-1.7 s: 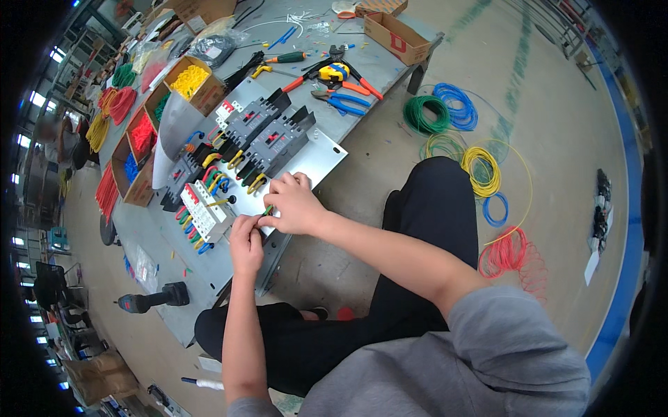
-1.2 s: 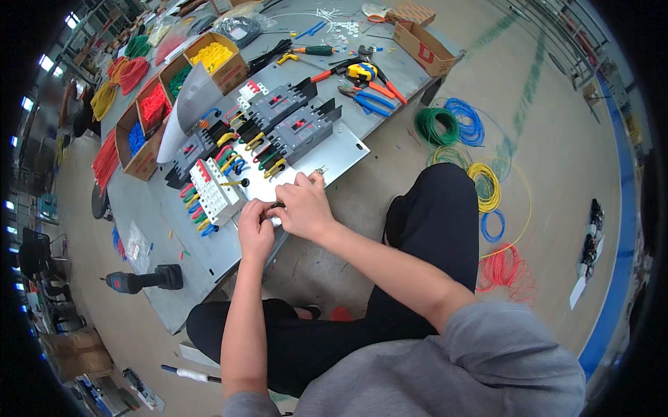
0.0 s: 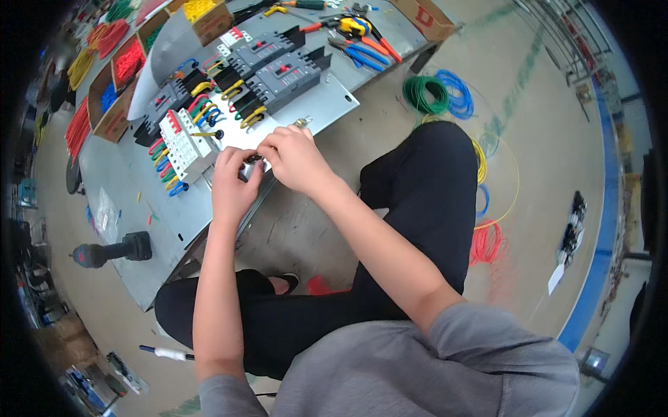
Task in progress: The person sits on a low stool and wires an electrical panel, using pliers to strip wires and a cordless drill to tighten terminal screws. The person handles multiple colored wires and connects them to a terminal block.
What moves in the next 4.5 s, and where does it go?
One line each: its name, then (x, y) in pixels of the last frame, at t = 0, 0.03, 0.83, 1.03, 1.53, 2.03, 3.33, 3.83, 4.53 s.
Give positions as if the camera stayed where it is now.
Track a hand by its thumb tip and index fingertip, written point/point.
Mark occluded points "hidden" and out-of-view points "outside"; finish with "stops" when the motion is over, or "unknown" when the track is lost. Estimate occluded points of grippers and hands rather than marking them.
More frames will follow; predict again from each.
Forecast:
yellow-green ground wire with black sleeve: (254, 157) (257, 156) (254, 157) (253, 157) (252, 158) (239, 167) (241, 165) (246, 163) (254, 164)
left hand: (260, 166)/(256, 154) (259, 165)/(255, 153) (260, 171)/(253, 163) (259, 166)/(253, 162) (244, 141)/(227, 169) (223, 157)/(231, 178) (225, 159)/(243, 167) (231, 155)/(248, 174) (236, 162)/(257, 180)
right hand: (265, 151)/(266, 152) (267, 149)/(268, 151) (242, 162)/(253, 158) (238, 165)/(249, 161) (263, 154)/(263, 145) (254, 163)/(253, 161) (254, 160)/(251, 161) (255, 155)/(255, 156) (271, 159)/(292, 166)

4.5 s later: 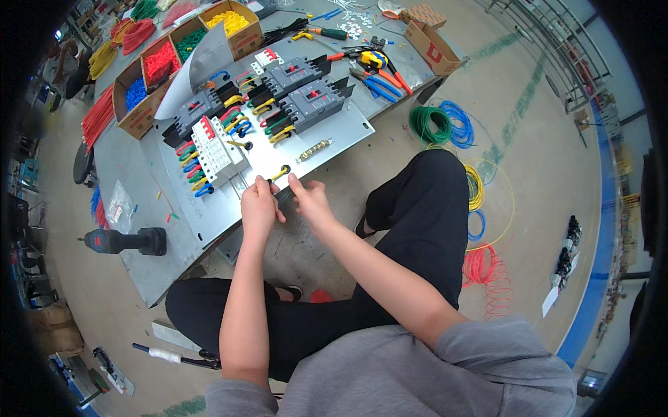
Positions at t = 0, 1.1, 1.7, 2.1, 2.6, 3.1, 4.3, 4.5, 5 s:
yellow-green ground wire with black sleeve: (276, 177) (268, 181) (274, 176) (283, 166) (287, 159) (297, 156) (293, 164) (287, 169) (288, 169)
left hand: (260, 174)/(277, 192) (279, 168)/(274, 192) (281, 182)/(276, 173) (287, 172)/(283, 172) (289, 168)/(284, 174) (292, 169)/(287, 170) (291, 171)/(284, 173) (291, 170)/(284, 173) (311, 185)/(296, 195)
right hand: (290, 175)/(307, 183) (277, 165)/(300, 173) (276, 180)/(283, 170) (279, 159)/(285, 156) (285, 148)/(292, 149) (305, 144)/(308, 145) (298, 156)/(308, 157) (287, 159)/(295, 155) (285, 164)/(296, 166)

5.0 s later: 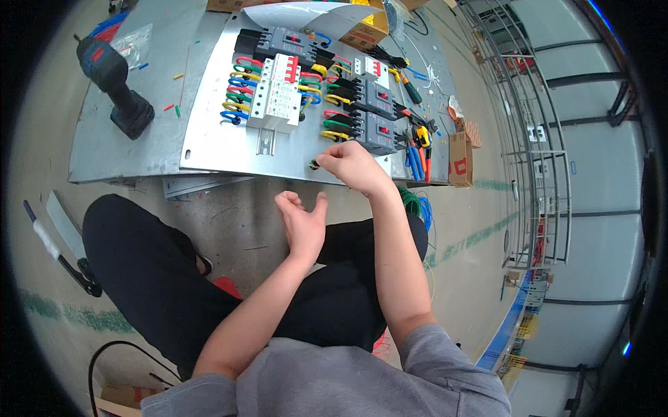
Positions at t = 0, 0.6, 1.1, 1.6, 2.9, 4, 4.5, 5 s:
yellow-green ground wire with black sleeve: (315, 164) (322, 163) (328, 162) (331, 158) (320, 161) (327, 167) stops
left hand: (321, 192)/(300, 190) (321, 163)/(318, 178) (331, 166)/(321, 182) (330, 167)/(320, 185) (325, 161)/(291, 145) (326, 163)/(310, 156) (330, 162)/(311, 155) (327, 165)/(315, 158)
right hand: (319, 159)/(322, 166) (326, 162)/(322, 166) (333, 160)/(332, 166) (340, 152)/(337, 156) (321, 161)/(331, 171) (330, 166)/(338, 177) (323, 167)/(335, 179) (333, 172)/(339, 175)

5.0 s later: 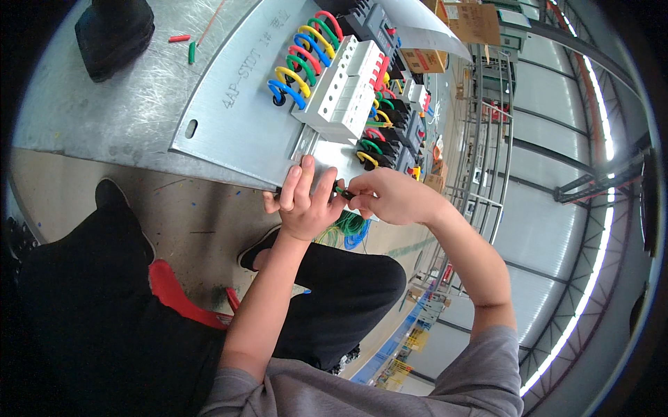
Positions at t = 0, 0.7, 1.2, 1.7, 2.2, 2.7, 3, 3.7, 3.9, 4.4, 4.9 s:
left hand: (340, 185)/(331, 173) (343, 184)/(332, 178) (341, 183)/(331, 177) (341, 188)/(332, 180) (341, 192)/(334, 188) (339, 191)/(331, 190) (343, 192)/(330, 191) (344, 189)/(333, 190) (343, 189)/(333, 190) (343, 192)/(331, 197) (338, 188)/(329, 196)
right hand: (355, 204)/(356, 207) (361, 198)/(355, 192) (362, 196)/(355, 190) (362, 196)/(360, 194) (359, 199)/(360, 194) (355, 201)/(357, 194) (342, 206)/(361, 206) (352, 197)/(370, 206) (358, 195)/(360, 195) (357, 198)/(355, 192) (353, 194)/(353, 190)

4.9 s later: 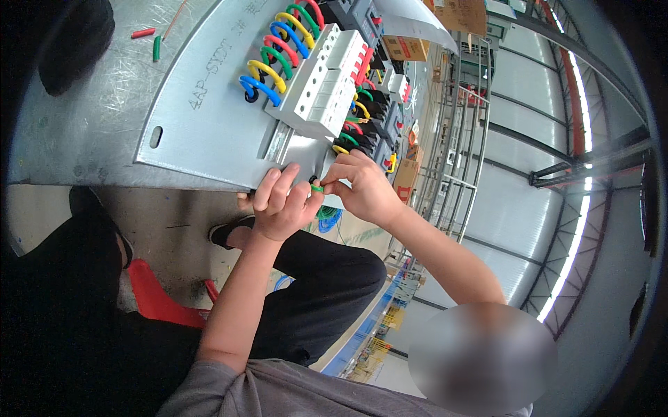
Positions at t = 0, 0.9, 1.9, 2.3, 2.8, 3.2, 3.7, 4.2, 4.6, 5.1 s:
yellow-green ground wire with black sleeve: (317, 189) (315, 175) (314, 179) (315, 177) (318, 180) (366, 212) (326, 181) (322, 183) stops
left hand: (313, 183)/(303, 192) (304, 189)/(312, 162) (309, 183)/(318, 177) (313, 180)/(319, 175) (312, 190)/(322, 171) (374, 221)/(371, 215) (318, 183)/(321, 173) (313, 184)/(317, 178) (313, 180)/(316, 174) (310, 178)/(313, 174)
right hand: (328, 189)/(328, 185) (373, 174)/(364, 163) (323, 193)/(329, 188) (326, 188)/(328, 185) (450, 215)/(443, 193) (450, 211)/(432, 196) (331, 197)/(335, 186) (330, 192)/(332, 188) stops

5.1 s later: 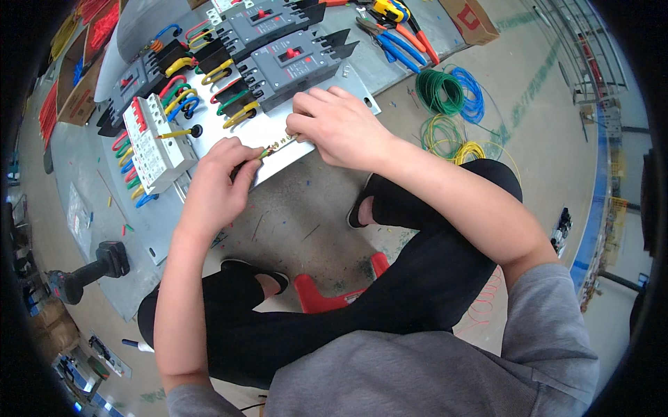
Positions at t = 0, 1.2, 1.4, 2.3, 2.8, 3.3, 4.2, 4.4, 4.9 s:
blue-handled cutting pliers: (388, 41) (381, 40) (383, 36) (429, 62) (330, 174) (295, 193) (294, 174) (298, 173) (288, 185)
left hand: (254, 163)/(257, 155) (260, 156)/(260, 152) (261, 156)/(261, 151) (262, 156)/(258, 154) (260, 157)/(256, 153) (268, 151)/(267, 146) (268, 149)/(270, 145) (268, 148)/(270, 145) (263, 151)/(260, 153)
right hand: (315, 135)/(301, 130) (388, 62)/(399, 45) (385, 48)/(403, 40) (393, 35)/(373, 54) (325, 190)/(318, 181) (292, 208)/(297, 171) (306, 187)/(318, 154) (307, 186)/(322, 155) (281, 177)/(303, 179)

